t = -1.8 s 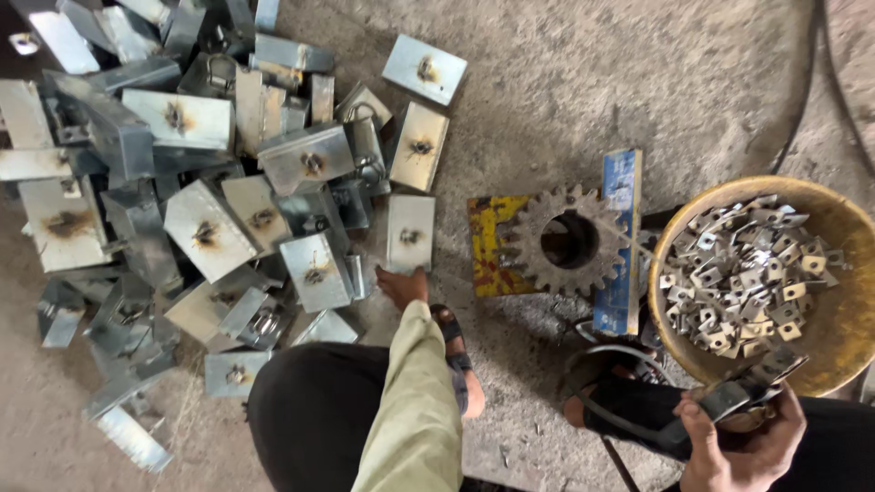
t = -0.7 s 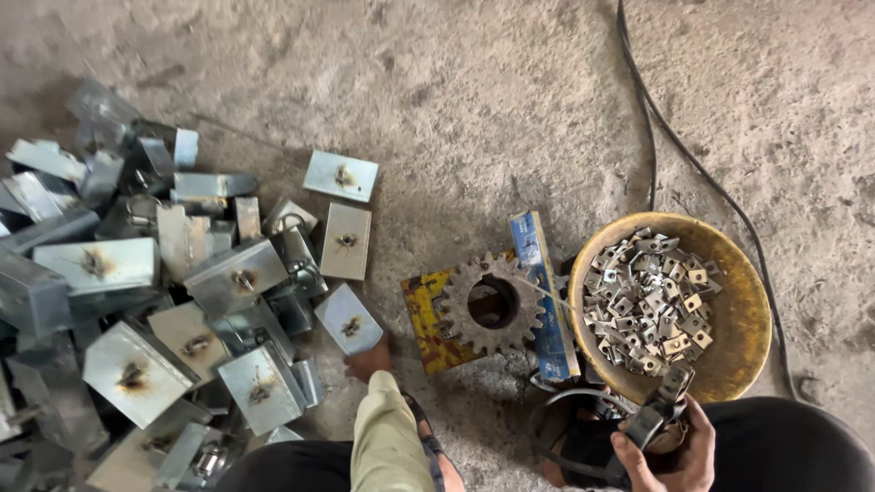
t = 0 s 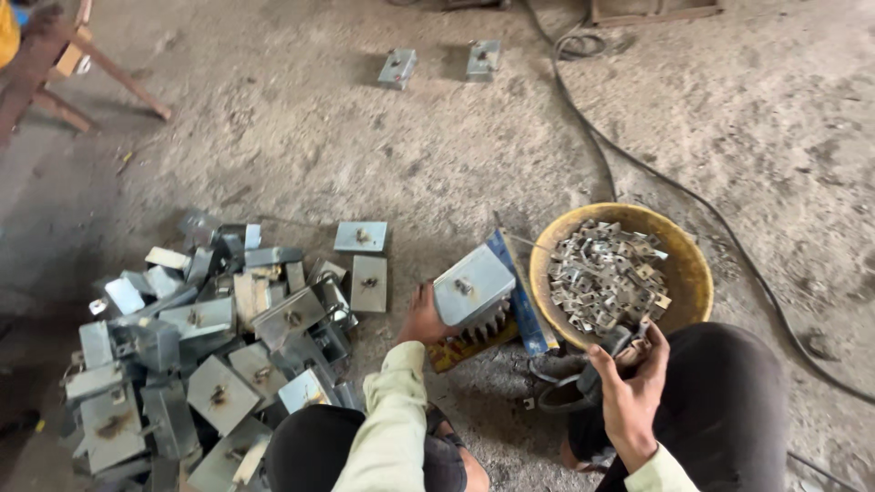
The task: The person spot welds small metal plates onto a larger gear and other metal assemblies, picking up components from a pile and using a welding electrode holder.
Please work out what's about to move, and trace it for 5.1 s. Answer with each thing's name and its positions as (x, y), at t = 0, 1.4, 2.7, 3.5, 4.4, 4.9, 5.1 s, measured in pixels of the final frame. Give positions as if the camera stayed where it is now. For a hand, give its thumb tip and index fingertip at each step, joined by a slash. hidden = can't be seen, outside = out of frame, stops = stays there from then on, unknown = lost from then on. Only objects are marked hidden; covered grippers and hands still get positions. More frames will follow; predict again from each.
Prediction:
welding electrode holder: (615, 348) (584, 340) (531, 362) (499, 383) (502, 381) (498, 388) (505, 380)
galvanized metal box with loop: (472, 287) (440, 274) stops
left hand: (458, 331)/(430, 279) (494, 322)/(496, 316) (413, 317)/(418, 320) (410, 318)/(416, 322) (416, 321)/(417, 324) stops
right hand: (593, 346)/(641, 319) (559, 352)/(604, 319) (507, 380)/(533, 342) (486, 401)/(511, 345) (481, 403)/(502, 360) (480, 411)/(500, 357) (484, 400)/(502, 360)

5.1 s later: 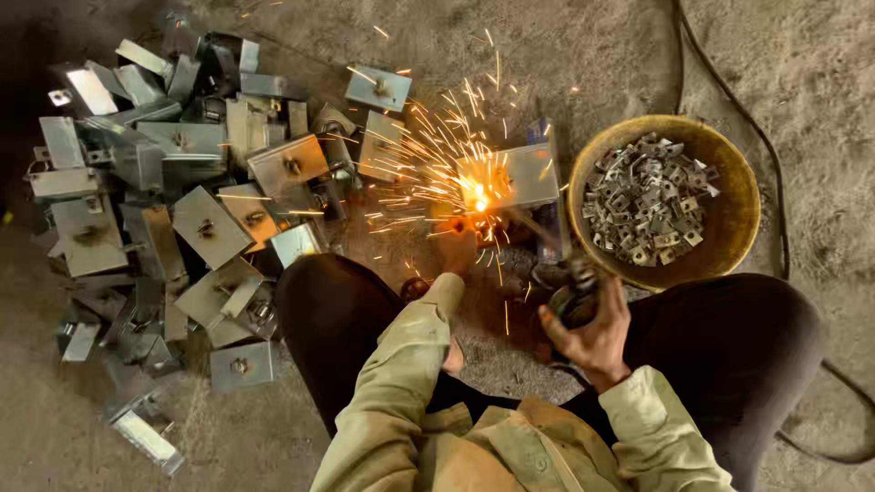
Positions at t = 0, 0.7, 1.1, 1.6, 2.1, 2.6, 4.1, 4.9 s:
welding electrode holder: (574, 297) (615, 242) (630, 237) (635, 234) (568, 259) (562, 254) (561, 255) (676, 240)
galvanized metal box with loop: (509, 179) (501, 181) (491, 197) (480, 170) (448, 158) (450, 159) (447, 163) (506, 189)
small metal tab with hole: (459, 224) (469, 219) (492, 248) (510, 171) (491, 163) hidden hidden (537, 153)
left hand: (468, 223)/(463, 223) (446, 183)/(431, 182) (436, 195)/(429, 197) (449, 200)/(451, 193) (451, 195)/(449, 188) (451, 197)/(449, 192) (449, 207)/(447, 196) (514, 224)/(522, 234)
right hand: (546, 311)/(575, 276) (587, 247)/(620, 222) (610, 233)/(631, 220) (614, 234)/(651, 217) (538, 273)/(589, 228) (534, 269)/(583, 222) (539, 272)/(582, 226) (650, 234)/(708, 228)

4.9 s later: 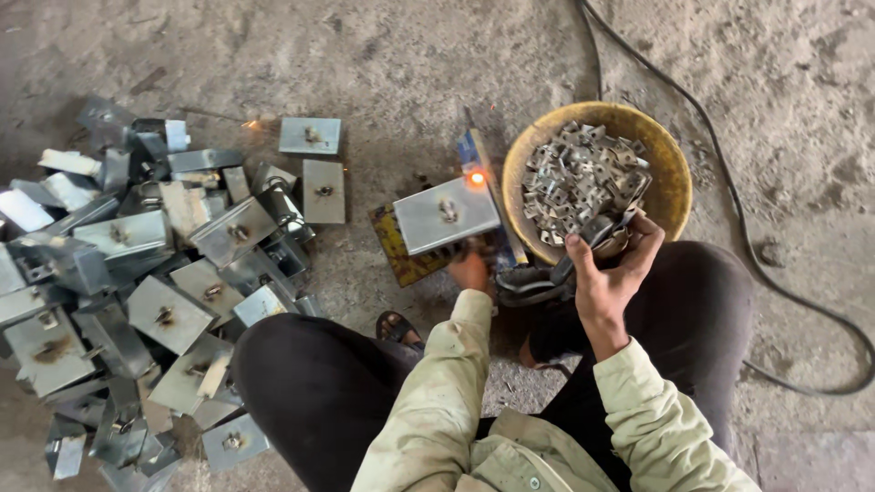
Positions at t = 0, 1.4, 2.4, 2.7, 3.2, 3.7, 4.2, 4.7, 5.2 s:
welding electrode holder: (599, 234) (693, 211) (559, 234) (520, 256) (534, 277) (525, 300) (520, 300) (515, 299) (513, 301)
small metal tab with hole: hidden hidden (446, 251) (419, 257) (425, 247) (427, 248) (428, 252) (421, 257) (420, 259)
left hand: (471, 237)/(481, 244) (585, 234)/(598, 201) (442, 256)/(445, 255) (422, 256)/(421, 252) (423, 252)/(427, 251) (426, 247)/(432, 250) (424, 252)/(427, 256) stops
right hand: (572, 234)/(626, 215) (687, 204)/(716, 201) (535, 252)/(583, 228) (499, 269)/(538, 227) (517, 293)/(550, 249) (508, 318)/(533, 266) (506, 319)/(530, 268) (499, 318)/(521, 270) (499, 318)/(521, 270)

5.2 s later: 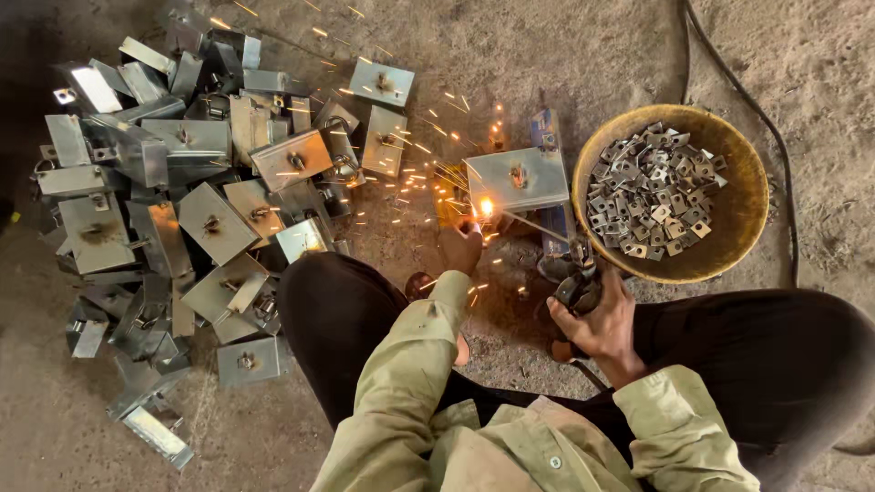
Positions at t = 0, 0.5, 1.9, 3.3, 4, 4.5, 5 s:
welding electrode holder: (574, 284) (573, 287) (632, 261) (722, 270) (676, 266) (584, 267) (575, 266)
galvanized metal box with loop: (517, 180) (517, 180) (516, 179) (523, 187) (515, 160) (469, 165) (469, 164)
small metal tab with hole: (548, 141) (548, 141) (545, 140) (518, 138) (481, 121) (426, 139) (428, 138)
small metal tab with hole: (468, 227) (466, 225) (476, 218) (520, 238) (555, 195) (516, 178) hidden
left hand: (474, 223)/(474, 227) (477, 227)/(472, 222) (468, 162)/(463, 155) (494, 172)/(484, 183) (490, 187)/(489, 177) (455, 192)/(450, 180) (457, 194)/(452, 183)
right hand: (555, 298)/(590, 255) (550, 303)/(585, 260) (602, 269)/(642, 241) (712, 265)/(735, 239) (649, 265)/(686, 244) (556, 281)/(608, 232) (554, 282)/(602, 233)

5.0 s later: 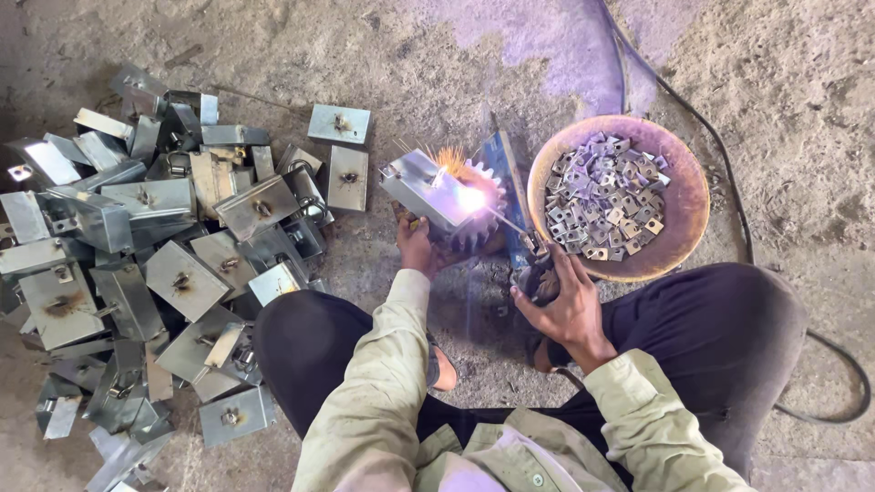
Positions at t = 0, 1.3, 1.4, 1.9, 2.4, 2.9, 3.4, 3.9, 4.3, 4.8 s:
welding electrode holder: (536, 275) (539, 269) (538, 269) (607, 257) (621, 263) (616, 255) (608, 243) (580, 232) (573, 237) (609, 266)
galvanized metal box with loop: (431, 190) (429, 189) (428, 190) (436, 201) (405, 225) hidden hidden hidden hidden hidden
galvanized metal box with loop: (275, 284) (275, 284) (275, 284) (275, 284) (275, 284) (275, 284) (275, 284) (275, 284) (294, 282) (356, 281)
left hand: (424, 219)/(418, 210) (422, 219)/(419, 209) (422, 221)/(419, 210) (431, 230)/(427, 222) (399, 216)/(394, 209) (364, 103)/(327, 90) (333, 224)/(304, 230) (318, 257)/(291, 246) (329, 263)/(311, 262) (372, 269)/(361, 262)
right hand: (519, 292)/(555, 240) (520, 287)/(560, 243) (519, 286)/(560, 239) (587, 257)/(610, 248) (623, 246)/(632, 236) (620, 242)/(618, 221) (621, 229)/(604, 216) (583, 216)/(577, 208) (577, 224)/(569, 206) (611, 256)/(607, 232)

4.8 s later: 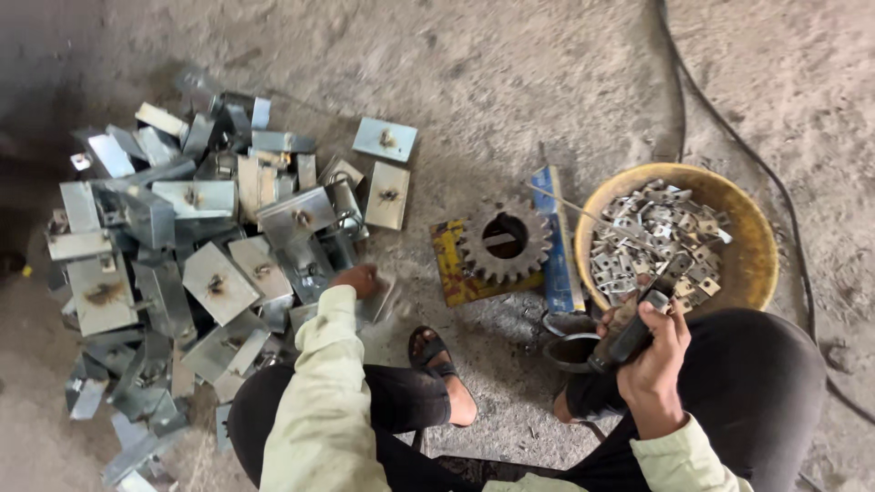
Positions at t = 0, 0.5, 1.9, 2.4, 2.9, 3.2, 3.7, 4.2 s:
welding electrode holder: (643, 317) (668, 346) (705, 333) (591, 305) (566, 321) (556, 317) (545, 319) (616, 326)
galvanized metal box with loop: (370, 297) (477, 217) (491, 221) stops
small metal tab with hole: hidden hidden hidden (444, 283) (428, 247) (428, 242) (429, 238) (462, 254)
left hand: (387, 284)/(376, 274) (419, 209)/(433, 203) (593, 278)/(591, 271) (453, 287)/(452, 281) (427, 249)/(426, 255) (426, 249)/(425, 250) (430, 247)/(429, 251) (457, 260)/(455, 261)
right hand: (646, 308)/(643, 280) (676, 330)/(675, 305) (720, 317)/(718, 294) (561, 306)/(614, 282) (535, 328)/(583, 288) (533, 329)/(578, 286) (525, 331)/(560, 286) (638, 300)/(623, 293)

